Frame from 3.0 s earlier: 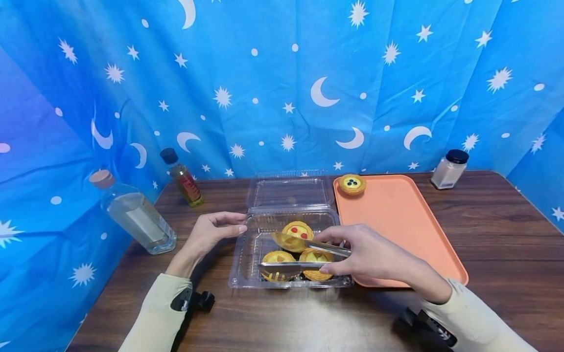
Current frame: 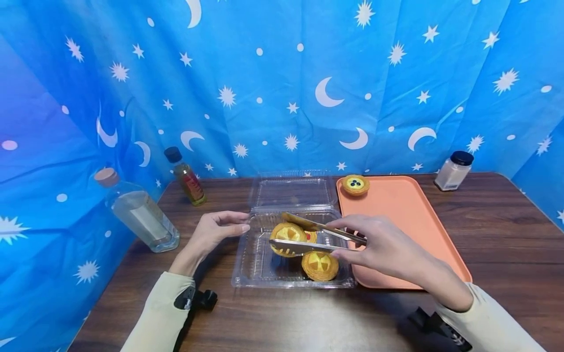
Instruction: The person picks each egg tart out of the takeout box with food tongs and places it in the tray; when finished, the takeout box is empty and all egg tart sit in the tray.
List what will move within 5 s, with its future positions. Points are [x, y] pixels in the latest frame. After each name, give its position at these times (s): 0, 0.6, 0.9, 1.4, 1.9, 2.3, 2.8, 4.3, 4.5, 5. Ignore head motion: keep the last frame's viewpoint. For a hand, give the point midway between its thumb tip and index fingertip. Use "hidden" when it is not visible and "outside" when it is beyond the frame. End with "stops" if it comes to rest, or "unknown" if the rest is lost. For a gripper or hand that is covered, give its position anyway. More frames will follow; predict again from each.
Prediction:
metal food tongs: [319, 238] [353, 214] [376, 202] [394, 186] [408, 179] [415, 179] [419, 181] [420, 187] [420, 185] [393, 187]
egg tart with yellow fruit: [288, 239] [320, 213] [339, 198] [361, 181] [379, 174] [388, 174] [395, 178] [398, 185] stops
right hand: [332, 241] [370, 221] [392, 210] [409, 196] [422, 190] [429, 189] [432, 192] [434, 197] [435, 194] [407, 197]

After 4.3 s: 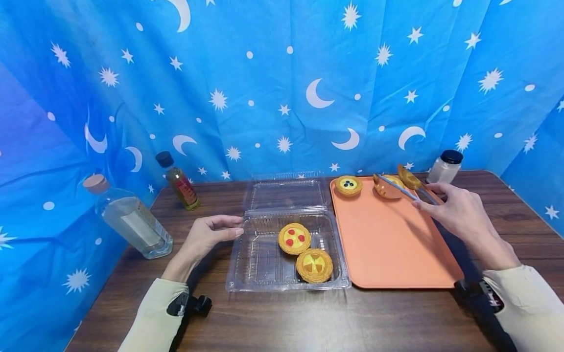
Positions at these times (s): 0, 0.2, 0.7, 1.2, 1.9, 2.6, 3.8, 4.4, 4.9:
metal food tongs: [412, 187] [412, 185] [385, 188] [348, 211] [318, 236] [315, 240] [310, 244] [312, 242] [324, 222]
egg tart with red berries: [294, 239] [294, 239] [294, 239] [294, 239] [294, 239] [294, 239] [290, 241] [289, 238] [297, 218]
right hand: [426, 196] [427, 194] [399, 197] [360, 218] [333, 238] [328, 244] [324, 247] [326, 244] [340, 229]

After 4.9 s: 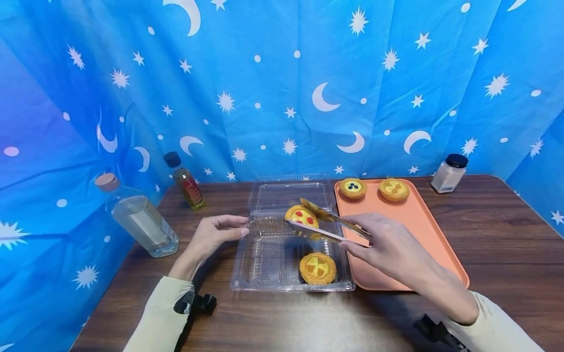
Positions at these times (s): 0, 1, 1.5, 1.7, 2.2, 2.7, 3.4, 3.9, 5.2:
metal food tongs: [329, 224] [379, 209] [383, 210] [384, 210] [384, 212] [386, 206] [370, 214] [357, 236] [341, 263]
egg tart with red berries: [302, 220] [353, 201] [359, 206] stops
right hand: [345, 232] [395, 218] [395, 218] [396, 219] [397, 220] [400, 216] [386, 221] [374, 238] [353, 263]

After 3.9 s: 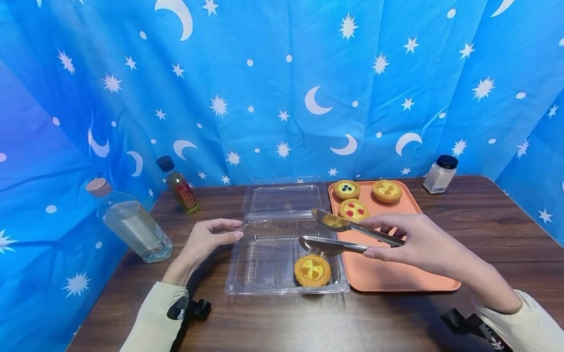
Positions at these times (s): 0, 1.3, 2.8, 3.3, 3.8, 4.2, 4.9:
metal food tongs: [351, 238] [335, 265] [337, 256] [343, 244] [362, 227] [382, 217] [405, 207]
egg tart with yellow fruit: [312, 271] [312, 271] [311, 262] [313, 249] [326, 229] [346, 219] [376, 207]
right hand: [367, 239] [347, 265] [352, 257] [358, 248] [375, 235] [395, 227] [418, 213]

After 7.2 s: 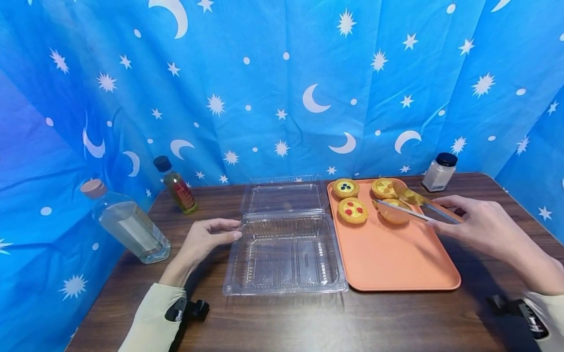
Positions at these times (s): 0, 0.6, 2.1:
metal food tongs: [423, 209] [430, 199] [465, 206]
right hand: [433, 213] [441, 206] [486, 217]

